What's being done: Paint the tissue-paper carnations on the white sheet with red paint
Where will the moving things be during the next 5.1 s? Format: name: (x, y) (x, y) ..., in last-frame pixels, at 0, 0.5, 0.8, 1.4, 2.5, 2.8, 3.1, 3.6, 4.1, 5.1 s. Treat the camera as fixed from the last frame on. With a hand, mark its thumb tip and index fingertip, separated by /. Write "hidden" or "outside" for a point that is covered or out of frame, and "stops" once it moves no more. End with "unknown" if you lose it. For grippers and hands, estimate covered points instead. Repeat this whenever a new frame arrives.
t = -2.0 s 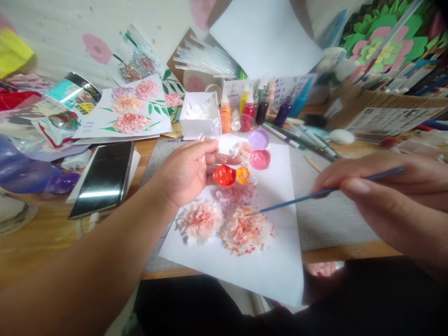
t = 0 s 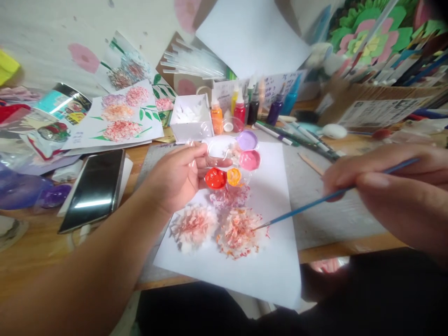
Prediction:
thin blue paintbrush: (336, 194) (330, 200) (327, 202) (342, 196) (340, 192) (338, 190) (324, 198) (335, 168) (351, 164) (325, 191)
right hand: (349, 181)/(337, 180) (347, 182)/(339, 189) (349, 182)/(345, 187) (357, 173)/(353, 182) (349, 170)/(345, 184) (347, 165)/(346, 180) (345, 173)/(339, 187) (351, 162)/(339, 159) (375, 147)/(371, 150) (342, 166)/(340, 178)

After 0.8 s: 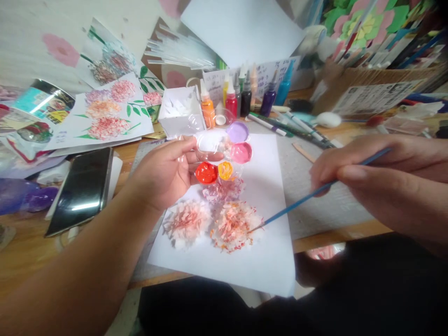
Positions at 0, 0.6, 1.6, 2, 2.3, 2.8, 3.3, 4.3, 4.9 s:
thin blue paintbrush: (319, 191) (334, 184) (332, 180) (330, 178) (316, 187) (326, 155) (343, 150) (317, 179) (320, 171)
right hand: (341, 169)/(337, 174) (349, 160)/(345, 169) (341, 157)/(337, 172) (339, 152)/(337, 168) (337, 160)/(331, 175) (342, 148)/(330, 145) (368, 131)/(364, 134) (334, 153)/(332, 165) (331, 148)/(328, 162)

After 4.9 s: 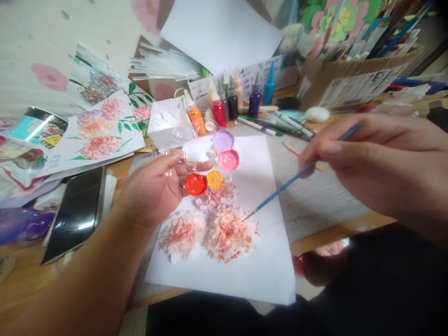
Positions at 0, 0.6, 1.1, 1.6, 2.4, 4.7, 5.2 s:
thin blue paintbrush: (302, 173) (293, 176) (286, 183) (293, 174) (286, 177) hidden hidden
right hand: (309, 149)/(308, 163) (306, 154)/(303, 165) (300, 160)/(298, 168) (310, 155)/(305, 162) (297, 156)/(294, 169) unknown

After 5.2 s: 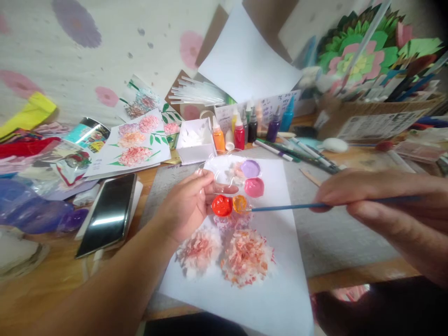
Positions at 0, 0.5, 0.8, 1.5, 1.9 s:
thin blue paintbrush: hidden hidden (324, 210) (313, 204) (307, 204)

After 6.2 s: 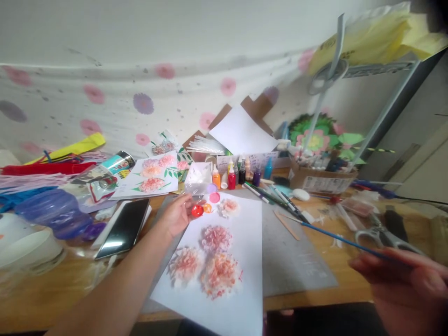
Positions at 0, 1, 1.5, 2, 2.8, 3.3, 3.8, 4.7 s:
thin blue paintbrush: hidden (382, 262) (303, 233) (249, 213) (250, 222) (257, 219) (269, 228) (243, 246)
clear plastic paint palette: (202, 201) (202, 201) (210, 205) (215, 209) (217, 211) (217, 210) (200, 202) (178, 226)
left hand: (196, 197)/(193, 198) (194, 196)/(193, 196) (197, 199)/(197, 202) (201, 202)/(199, 204) (203, 203)/(201, 206) (202, 202)/(199, 206) (185, 198)/(184, 200) (160, 241)/(152, 228)

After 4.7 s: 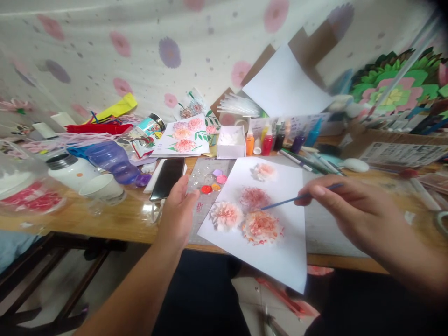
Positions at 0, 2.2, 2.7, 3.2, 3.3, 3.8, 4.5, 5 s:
thin blue paintbrush: (298, 198) (298, 211) (311, 211) (327, 211) (320, 215) (321, 217) (322, 216) (337, 205)
right hand: (304, 190)/(300, 202) (310, 207)/(299, 205) unknown

